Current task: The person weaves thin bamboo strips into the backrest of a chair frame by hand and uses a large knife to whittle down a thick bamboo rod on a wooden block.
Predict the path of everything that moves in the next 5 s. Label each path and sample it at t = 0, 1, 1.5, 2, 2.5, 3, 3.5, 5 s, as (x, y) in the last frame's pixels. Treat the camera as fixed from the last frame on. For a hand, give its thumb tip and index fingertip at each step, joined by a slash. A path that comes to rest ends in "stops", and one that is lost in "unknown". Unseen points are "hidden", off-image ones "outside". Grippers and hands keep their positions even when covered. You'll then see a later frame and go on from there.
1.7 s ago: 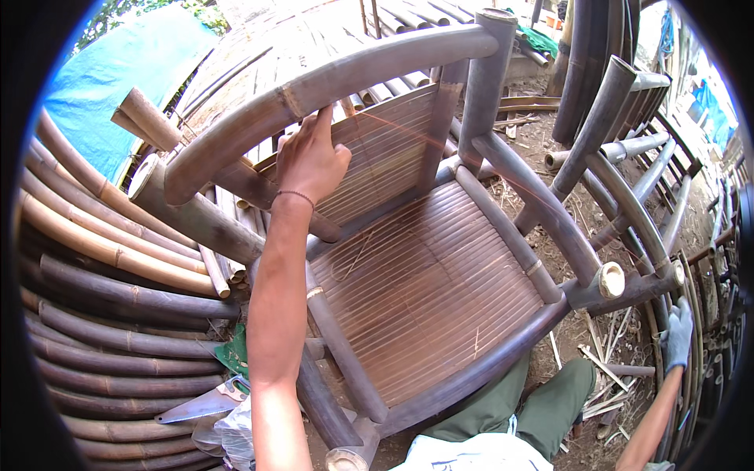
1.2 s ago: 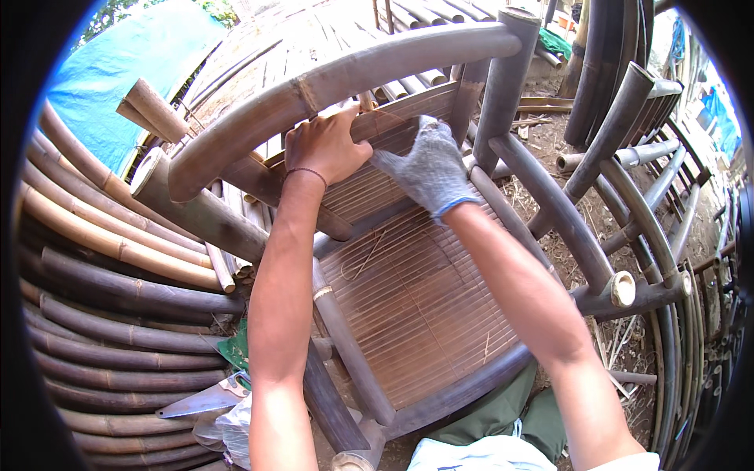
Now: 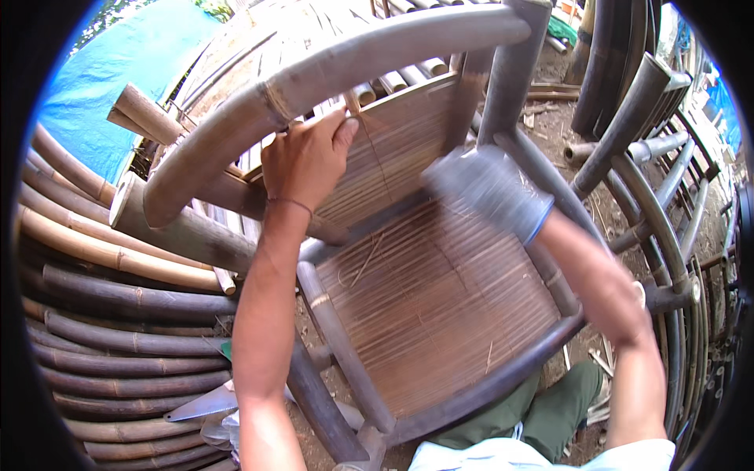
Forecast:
large knife with wooden handle: hidden (599, 391) (591, 404) (606, 438) (623, 409) (602, 413) (630, 410) (619, 403)
flat bamboo strip: hidden (613, 372) (613, 372) (618, 375) (626, 375) (619, 392) (612, 404) (598, 416)
left hand: (353, 122)/(339, 115) (290, 144)/(256, 120) (599, 358)/(602, 351) (584, 357)/(588, 351) (588, 400)/(585, 391) (576, 412)/(576, 408) (577, 424)/(573, 416) (557, 436)/(560, 427)
right hand: (434, 188)/(427, 178) (637, 438)/(650, 436) (574, 409)/(580, 403) (574, 451)/(580, 447) (604, 413)/(603, 414) (585, 417)/(586, 419) (611, 416)/(604, 419) (600, 408)/(595, 414)

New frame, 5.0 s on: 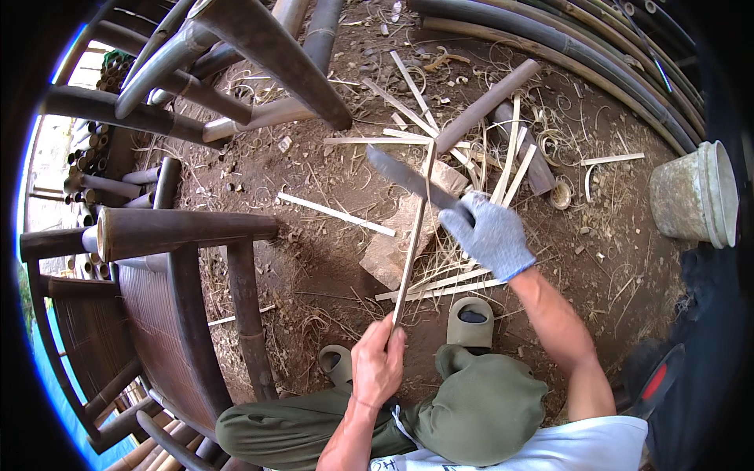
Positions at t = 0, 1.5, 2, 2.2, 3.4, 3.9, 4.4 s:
large knife with wooden handle: (434, 194) (402, 264) (468, 151) (448, 198) (412, 205) (394, 292) (410, 239)
flat bamboo strip: (410, 259) (391, 227) (431, 258) (283, 278) (396, 265) (388, 254) (406, 280)
left hand: (400, 331)/(396, 312) (382, 284)/(390, 260) (405, 359)/(407, 329) (360, 308)/(356, 289) (390, 343)/(387, 319) (383, 306)/(386, 283) (394, 344)/(393, 317)
right hand: (442, 218)/(467, 221) (414, 286)/(441, 268) (479, 171)/(487, 191) (446, 218)/(444, 235) (434, 229)/(456, 223) (410, 305)/(438, 284) (425, 263)/(445, 253)

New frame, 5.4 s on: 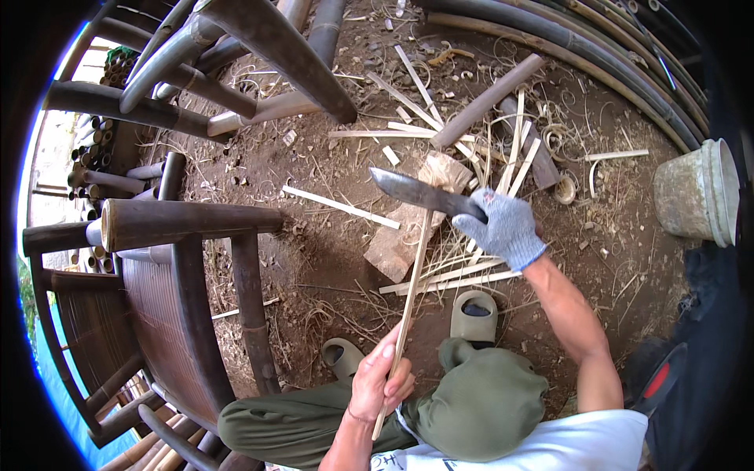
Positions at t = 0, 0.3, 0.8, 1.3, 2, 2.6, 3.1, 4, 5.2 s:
large knife with wooden handle: (442, 200) (401, 278) (438, 211) (492, 230) (446, 208) (439, 198) (446, 199) (442, 203) (434, 200)
flat bamboo strip: (412, 288) (392, 254) (408, 289) (366, 267) (380, 225) (379, 215) (383, 241) (417, 252) (417, 252)
left hand: (386, 341)/(405, 318) (376, 305)/(392, 285) (388, 339)/(414, 326) (352, 289)/(372, 278) (376, 227)/(387, 243) (379, 210)/(388, 230) (387, 240)/(397, 253) (410, 291)/(405, 276) (408, 296)/(405, 288)
right hand: (452, 224)/(477, 215) (412, 301)/(441, 275) (445, 234)/(463, 223) (489, 263)/(491, 242) (452, 228)/(461, 219) (445, 214)/(458, 218) (451, 215)/(457, 230) (443, 221)/(455, 224) (441, 224)/(456, 229)

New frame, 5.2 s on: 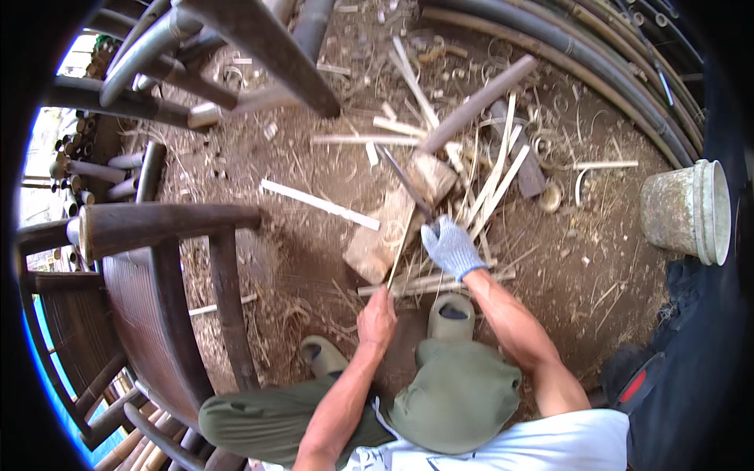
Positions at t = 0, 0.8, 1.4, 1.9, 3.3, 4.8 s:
large knife with wooden handle: (418, 200) (416, 205) hidden hidden (146, 291) hidden
flat bamboo strip: (398, 253) (383, 247) hidden hidden (48, 340) (52, 344)
left hand: (388, 297)/(385, 289) (371, 275)/(371, 260) (40, 302)/(42, 306) unknown
right hand: (424, 227)/(439, 231) (377, 210)/(389, 222) (80, 252)/(67, 224) (96, 233)/(89, 214) (93, 236)/(88, 225) (98, 220)/(94, 211)

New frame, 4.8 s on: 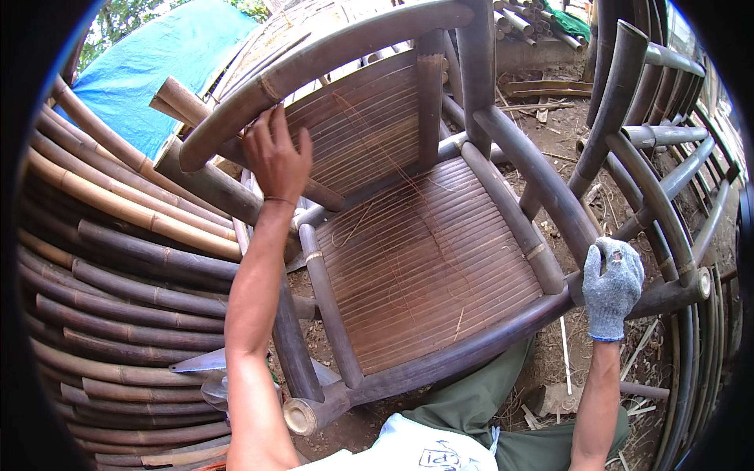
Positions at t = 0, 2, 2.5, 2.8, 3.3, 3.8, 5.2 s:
flat bamboo strip: (336, 86) (319, 84) stops
thin orange binding cord: (398, 168) (390, 87) (359, 104) (355, 101) (351, 81) (342, 87) (379, 85)
left hand: (301, 127)/(282, 103) outside/(327, 31) (348, 7)/(362, 51) (349, 5)/(362, 47) (346, 31)/(341, 63) (339, 33)/(335, 75) (345, 27)/(344, 47)
right hand: (597, 249)/(604, 243) (393, 116)/(386, 125) (372, 103)/(382, 114) (372, 88)/(382, 97) (345, 85)/(365, 85) (334, 100)/(343, 103) (450, 93)/(424, 88)

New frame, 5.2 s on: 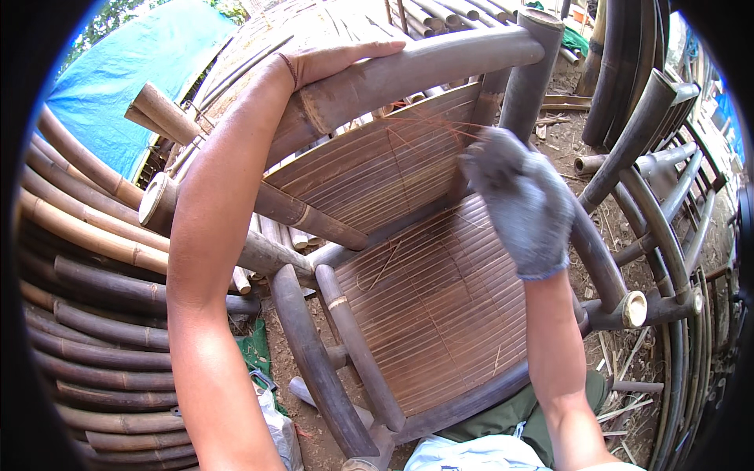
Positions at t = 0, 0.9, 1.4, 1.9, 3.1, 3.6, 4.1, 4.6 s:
thin orange binding cord: (442, 125) (454, 225) (431, 241) (525, 259) (474, 163) (491, 190) (439, 138) (435, 192)
left hand: (407, 45)/(387, 65) (388, 23)/(376, 19) (499, 302)/(474, 291) (468, 202)/(474, 202) (400, 42)/(385, 80) (347, 9)/outside (402, 71)/(358, 68) (363, 36)/(343, 40)
right hand: (542, 162)/(497, 138) (545, 360)/(525, 351) (556, 300)/(574, 258) (556, 289)/(567, 254) (564, 199)/(546, 179) (628, 298)/(640, 264) (438, 181)/(449, 158) (461, 243)/(467, 240)

